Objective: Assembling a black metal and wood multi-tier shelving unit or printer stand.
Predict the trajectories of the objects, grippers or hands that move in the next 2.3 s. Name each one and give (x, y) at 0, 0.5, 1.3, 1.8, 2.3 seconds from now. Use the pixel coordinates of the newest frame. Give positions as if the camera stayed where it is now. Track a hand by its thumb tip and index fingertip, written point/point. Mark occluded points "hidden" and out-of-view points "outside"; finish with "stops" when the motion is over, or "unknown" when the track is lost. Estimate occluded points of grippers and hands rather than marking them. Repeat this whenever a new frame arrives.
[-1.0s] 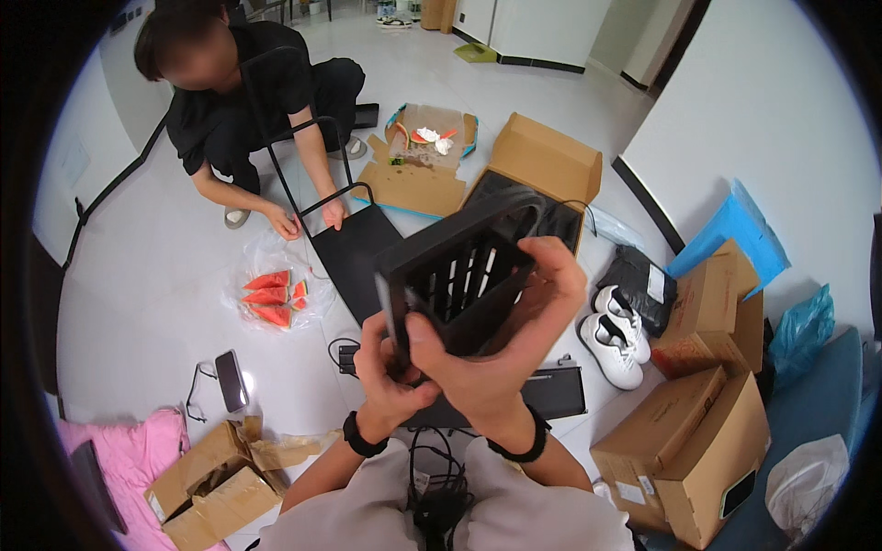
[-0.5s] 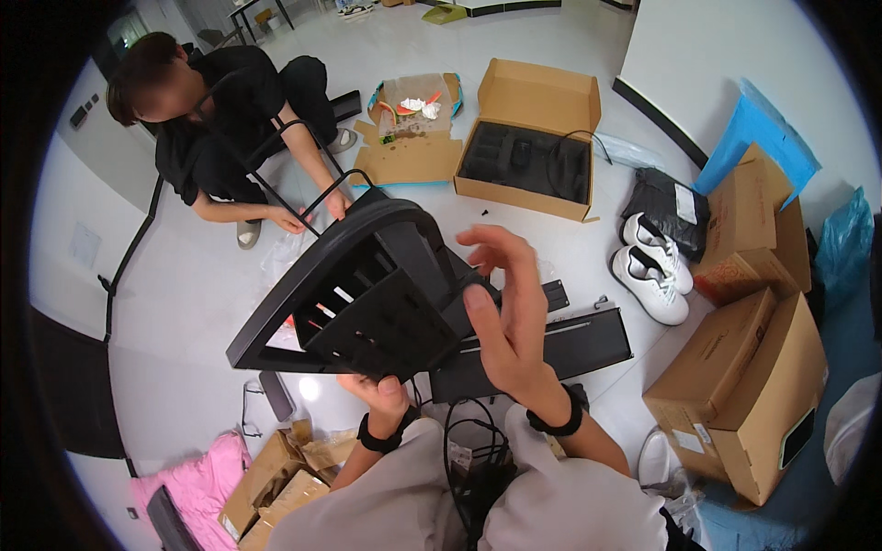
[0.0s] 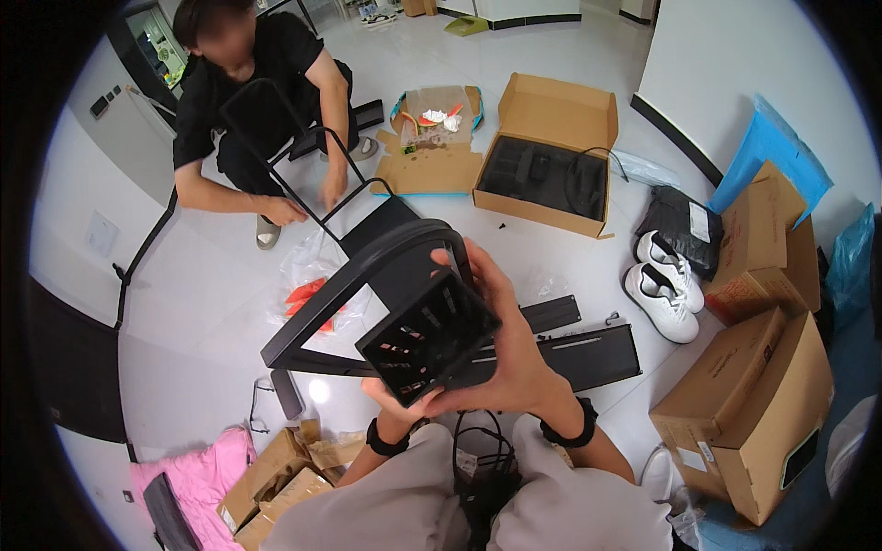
black slotted plastic holder cup: (429, 337) (500, 324) (582, 274) (568, 250) (563, 251)
black metal shelf side frame: (365, 296) (384, 304) (466, 339) stops
left hand: (437, 369)/(413, 331) (399, 365)/(423, 332) (322, 369)/(311, 352) (311, 210)/(321, 195) (399, 17)/(438, 7)
right hand: (428, 407)/(460, 251) (456, 385)/(513, 290) (577, 292)/(599, 261) (563, 263)/(570, 227) (561, 237)/(570, 221)

